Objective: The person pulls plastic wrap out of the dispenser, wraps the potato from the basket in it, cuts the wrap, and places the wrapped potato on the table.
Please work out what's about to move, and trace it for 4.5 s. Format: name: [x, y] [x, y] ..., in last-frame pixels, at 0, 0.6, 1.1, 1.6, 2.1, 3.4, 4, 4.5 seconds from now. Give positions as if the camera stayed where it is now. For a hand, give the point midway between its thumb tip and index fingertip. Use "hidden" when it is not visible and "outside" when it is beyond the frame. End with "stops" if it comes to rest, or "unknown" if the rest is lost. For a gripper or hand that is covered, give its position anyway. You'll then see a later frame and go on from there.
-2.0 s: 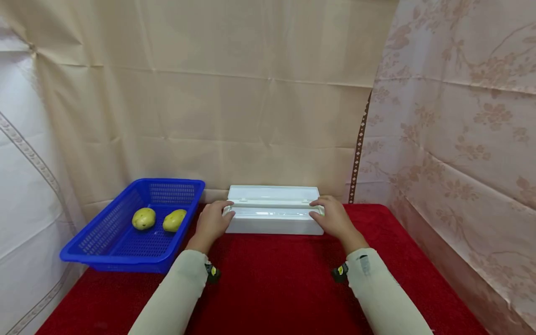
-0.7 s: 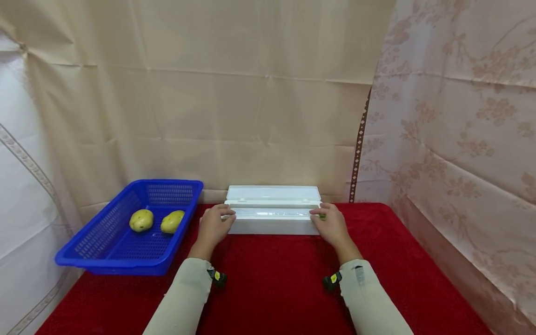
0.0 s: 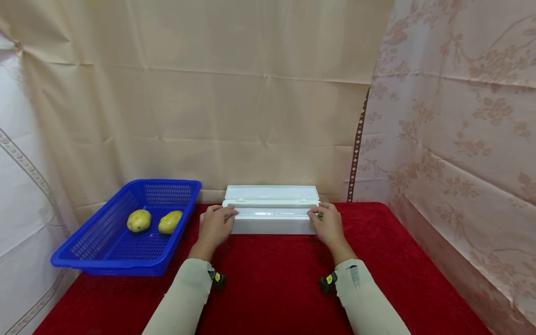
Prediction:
left hand: [237, 213] [237, 213] [240, 210] [241, 211] [245, 210] [243, 212] [238, 202] [238, 208]
right hand: [310, 213] [311, 208] [309, 202] [309, 203] [310, 200] [310, 198] [310, 197] [309, 203]

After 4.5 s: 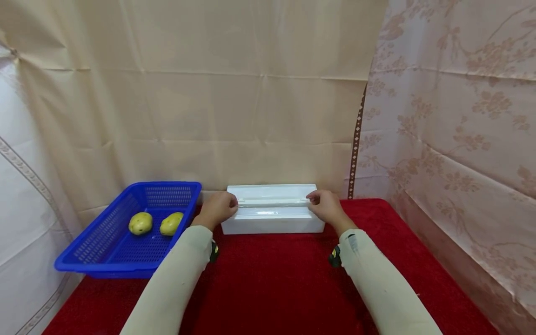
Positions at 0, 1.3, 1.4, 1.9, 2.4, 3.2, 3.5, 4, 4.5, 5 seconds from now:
clear plastic wrap sheet: [273, 206] [273, 205] [274, 205] [274, 200] [275, 197] [275, 193] [275, 191] [275, 189] [274, 187] [271, 186]
left hand: [238, 208] [239, 202] [238, 201] [236, 193] [234, 188] [231, 180] [231, 177] [228, 174] [223, 170] [216, 171]
right hand: [309, 201] [312, 198] [313, 198] [316, 192] [319, 187] [321, 180] [323, 177] [325, 174] stops

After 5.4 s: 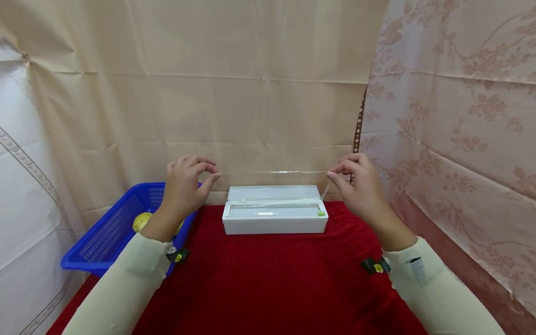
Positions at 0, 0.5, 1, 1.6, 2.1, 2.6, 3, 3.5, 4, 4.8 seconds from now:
clear plastic wrap sheet: [275, 188] [275, 189] [276, 190] [276, 199] [278, 215] [280, 234] [280, 261] [273, 279] [274, 280] [277, 281]
left hand: [219, 175] [217, 178] [214, 183] [210, 200] [210, 222] unknown
right hand: [331, 175] [337, 176] [341, 180] [349, 194] [357, 219] [363, 257] [359, 308] [339, 333] outside outside

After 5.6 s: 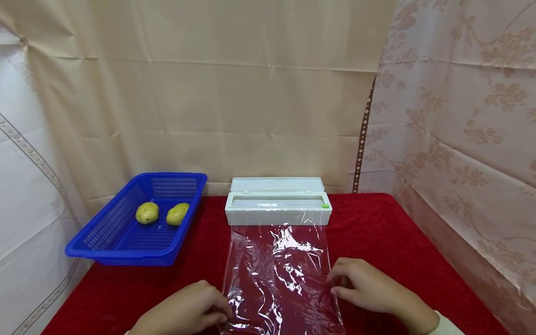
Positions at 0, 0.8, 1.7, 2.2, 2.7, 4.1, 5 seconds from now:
clear plastic wrap sheet: [281, 275] [280, 273] [281, 273] [281, 272] [280, 273] [302, 252] [305, 254]
left hand: [230, 321] [230, 316] [225, 313] [230, 306] [225, 274] [199, 227] [285, 227]
right hand: [329, 287] [315, 265] stops

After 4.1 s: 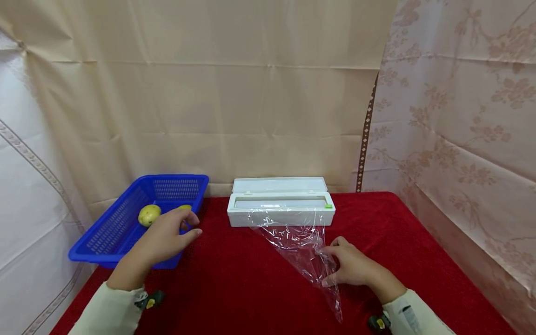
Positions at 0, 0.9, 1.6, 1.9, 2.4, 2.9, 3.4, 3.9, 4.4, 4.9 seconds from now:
clear plastic wrap sheet: [306, 253] [309, 255] [310, 260] [310, 259] [297, 267] stops
left hand: [201, 229] [287, 228] [317, 242] [304, 248] [269, 275] [276, 265] [289, 273] [286, 274] [285, 279] [271, 281]

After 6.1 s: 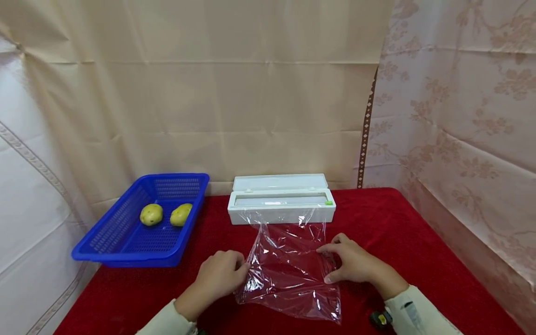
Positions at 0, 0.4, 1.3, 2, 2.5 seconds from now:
clear plastic wrap sheet: [291, 264] [286, 266] [283, 273] stops
left hand: [247, 270] [235, 290] [232, 320] [222, 324] [224, 313]

